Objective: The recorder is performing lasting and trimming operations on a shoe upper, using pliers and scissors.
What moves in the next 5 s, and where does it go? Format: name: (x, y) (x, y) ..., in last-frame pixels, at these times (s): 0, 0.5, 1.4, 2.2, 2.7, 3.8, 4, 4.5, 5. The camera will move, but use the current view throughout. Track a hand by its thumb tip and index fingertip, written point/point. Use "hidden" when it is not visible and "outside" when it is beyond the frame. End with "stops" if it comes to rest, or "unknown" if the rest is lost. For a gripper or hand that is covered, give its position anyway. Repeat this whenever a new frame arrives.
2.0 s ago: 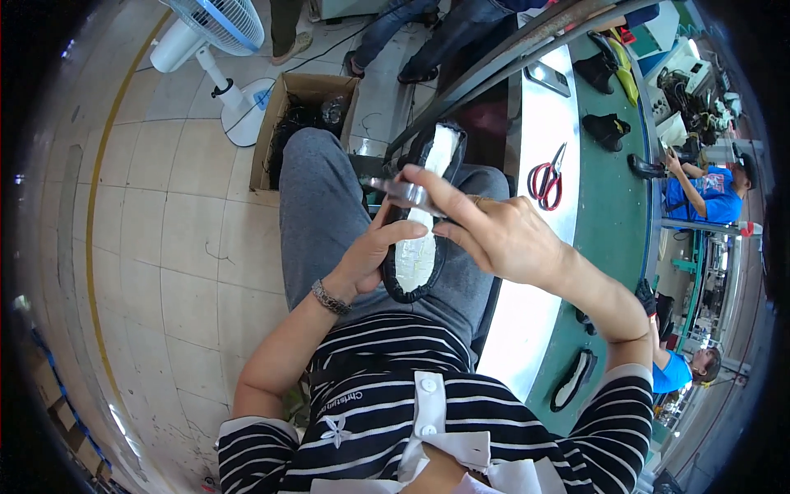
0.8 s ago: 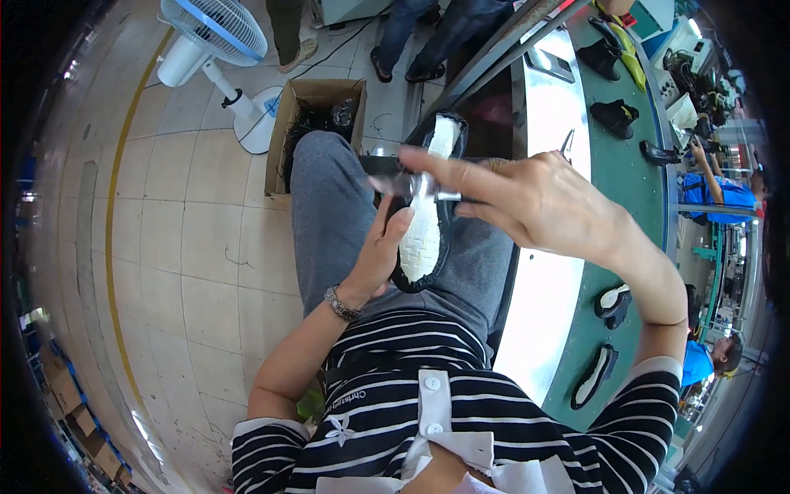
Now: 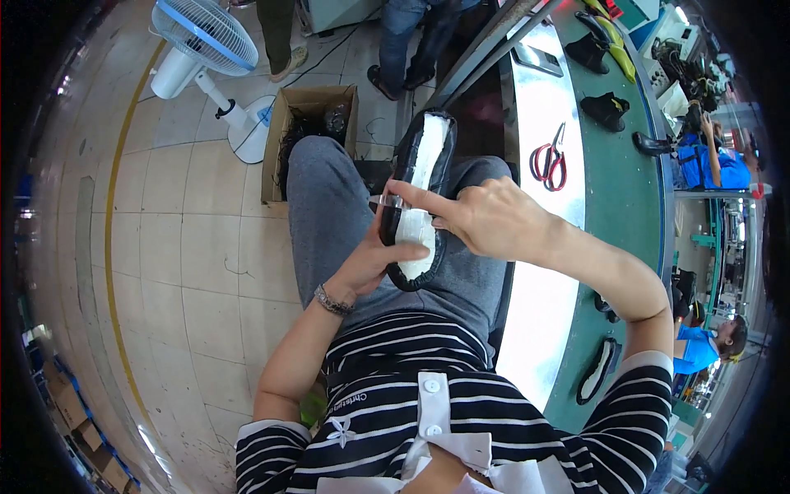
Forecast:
black ankle boot with white insole: (418, 200) (422, 196) (420, 208) (439, 205) (427, 230) (625, 229) (618, 233) stops
black ankle boot with white insole: (605, 110) (605, 110) (605, 110) (605, 110) (605, 110) (605, 110) (605, 110) (609, 125) (609, 220)
green-handled lasting pliers: (413, 207) (395, 256) (428, 117) (536, 233) (528, 254) (535, 254) stops
left hand: (422, 250)/(400, 194) (415, 268)/(419, 247) (421, 192)/(403, 162) (428, 266)/(419, 167) (418, 290)/(407, 194) (485, 238)/(477, 184) (483, 239)/(482, 199) (482, 239)/(486, 214) (541, 269)/(568, 186)
right hand: (442, 223)/(399, 179) (435, 254)/(380, 230) (443, 153)/(418, 96) (525, 247)/(543, 224) (534, 248)/(516, 255) (610, 236)/(626, 240) (611, 184)/(620, 180) (616, 125)/(613, 129) (660, 173)/(650, 174)

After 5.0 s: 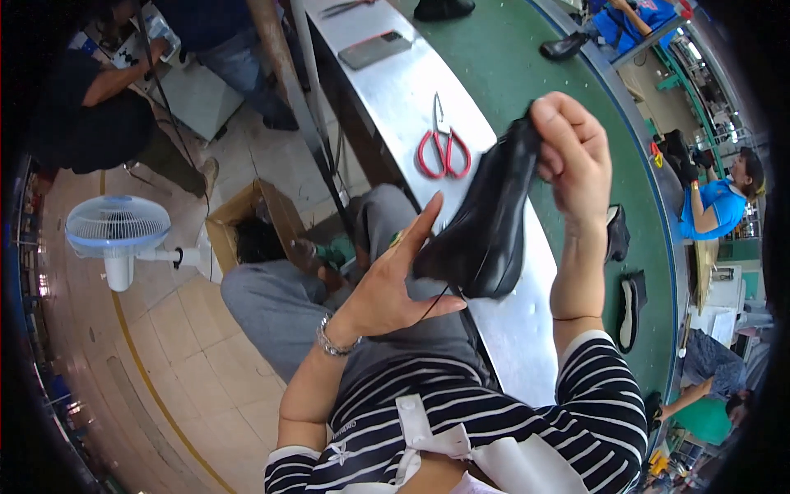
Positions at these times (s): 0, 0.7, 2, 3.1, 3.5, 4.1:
black ankle boot with white insole: (488, 222) (313, 291) (318, 286) (326, 290) stops
green-handled lasting pliers: (476, 252) (472, 250) (332, 258) (343, 247) (299, 216) (281, 227)
left hand: (453, 302)/(434, 200) (345, 343)/(309, 298) (289, 230)/(290, 211) (286, 224)/(299, 210) (299, 229)/(303, 209) (294, 236)/(298, 213)
right hand: (535, 105)/(524, 114) (472, 246)/(480, 214) (332, 281)/(323, 237) (345, 262)/(330, 211) (334, 238)/(290, 178) (321, 239)/(273, 192)

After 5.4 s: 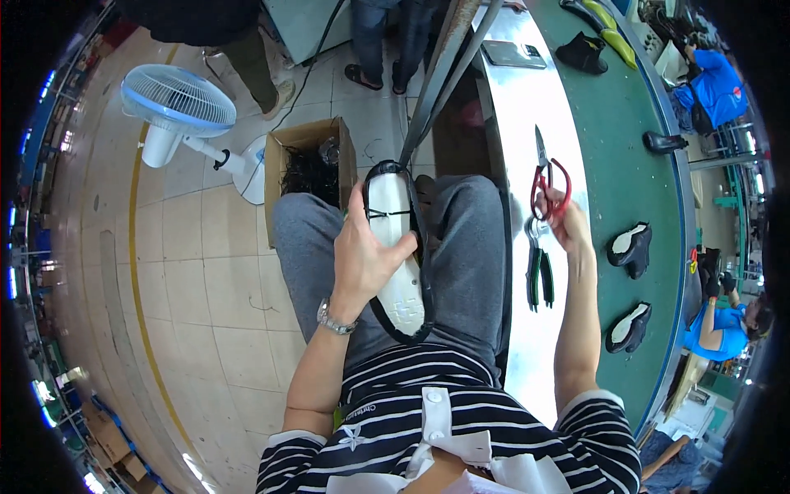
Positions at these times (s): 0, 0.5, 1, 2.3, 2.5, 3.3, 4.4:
black ankle boot with white insole: (399, 252) (397, 253) (394, 257) (447, 228) (468, 185) (461, 191) (456, 187)
green-handled lasting pliers: (538, 253) (538, 253) (538, 253) (538, 240) (548, 254) (511, 212) (519, 185)
red-handled scissors: (548, 179) (456, 305) (502, 291) (551, 167) stops
left hand: (412, 238)/(358, 180) (388, 215)/(370, 187) (367, 216)/(367, 211) (468, 231)/(470, 195) (482, 181)/(482, 156) (460, 226)/(471, 159) (466, 217)/(471, 171)
right hand: (547, 191)/(541, 190) (488, 301)/(437, 336) (479, 304)/(486, 309) (532, 263)/(550, 247) (542, 265)/(539, 257) (508, 234)/(505, 191) (521, 201)/(522, 160)

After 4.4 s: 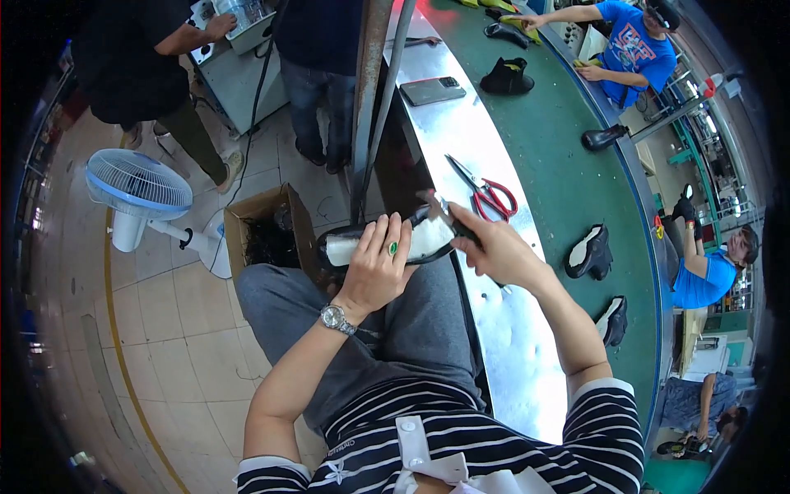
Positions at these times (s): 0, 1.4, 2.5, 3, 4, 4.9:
black ankle boot with white insole: (397, 240) (393, 232) (382, 230) (381, 228) (315, 300) (351, 303)
green-handled lasting pliers: (454, 225) (422, 217) (391, 220) (370, 221) (368, 314) (362, 328)
left hand: (413, 265)/(407, 222) (403, 254)/(394, 208) (371, 256)/(354, 212) (363, 257)/(348, 221) (290, 298)/(290, 299) (316, 297)/(337, 275)
right hand: (459, 239)/(453, 200) (439, 247)/(431, 202) (413, 246)/(397, 196) (390, 246)/(379, 197) (388, 335)/(366, 285) (405, 339)/(357, 313)

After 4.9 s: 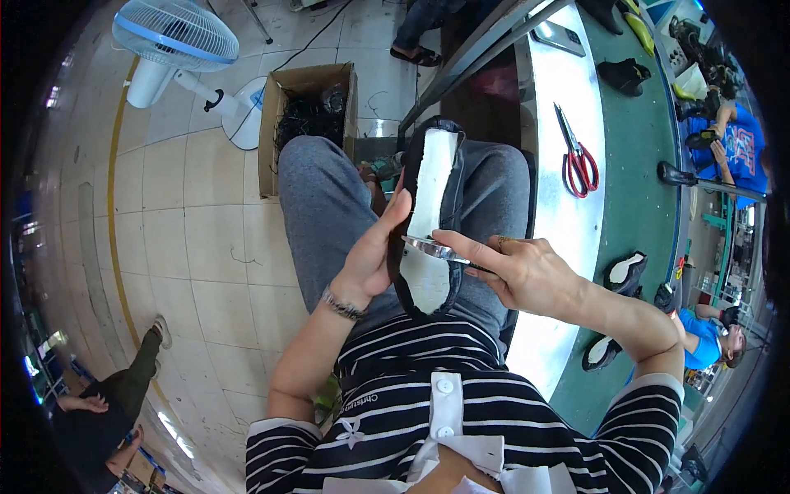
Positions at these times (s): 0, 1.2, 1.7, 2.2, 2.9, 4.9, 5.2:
green-handled lasting pliers: (447, 253) (433, 171) (419, 194) (455, 264) (446, 268) (421, 247) (414, 292)
left hand: (396, 198)/(416, 178) (435, 210)/(421, 163) (429, 223)/(421, 174) (384, 210)/(434, 205) (418, 234)/(406, 187) unknown
right hand: (478, 277)/(443, 233) (468, 208)/(435, 157) (462, 225)/(425, 168) (487, 291)/(446, 239) (483, 288)/(429, 249) (454, 268)/(410, 227) (453, 301)/(396, 291)

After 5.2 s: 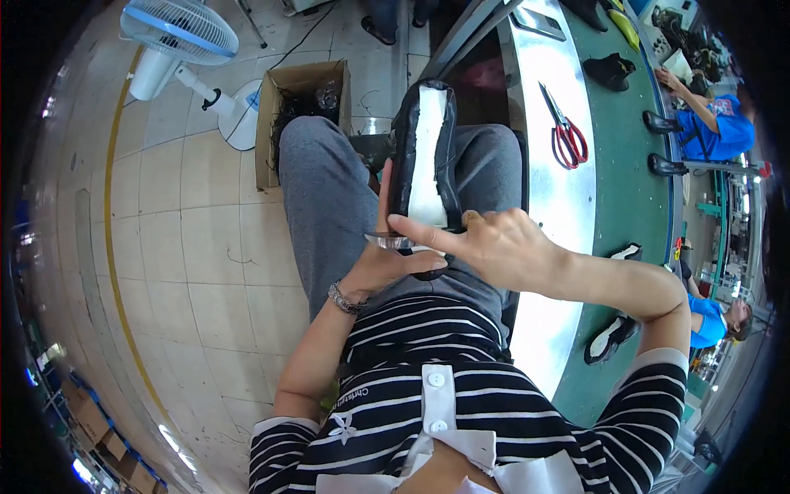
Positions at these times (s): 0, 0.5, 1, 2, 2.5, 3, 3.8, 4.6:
black ankle boot with white insole: (425, 177) (407, 189) (411, 188) (498, 184) (626, 213) stops
black ankle boot with white insole: (610, 72) (610, 72) (610, 72) (610, 72) (610, 72) (615, 82) (651, 194) (375, 190)
green-handled lasting pliers: (410, 242) (390, 131) (534, 178) (545, 225) (545, 225) (545, 225) (545, 225) (551, 207)
left hand: (436, 263)/(385, 168) (419, 234)/(384, 163) (435, 206)/(414, 147) (511, 223)/(498, 161) unknown
right hand: (451, 254)/(391, 237) (444, 169)/(402, 103) (516, 202)/(534, 155) (523, 263)/(558, 202) (610, 204)/(632, 204) (598, 68)/(612, 70) (689, 145)/(680, 181) (545, 208)/(564, 189)

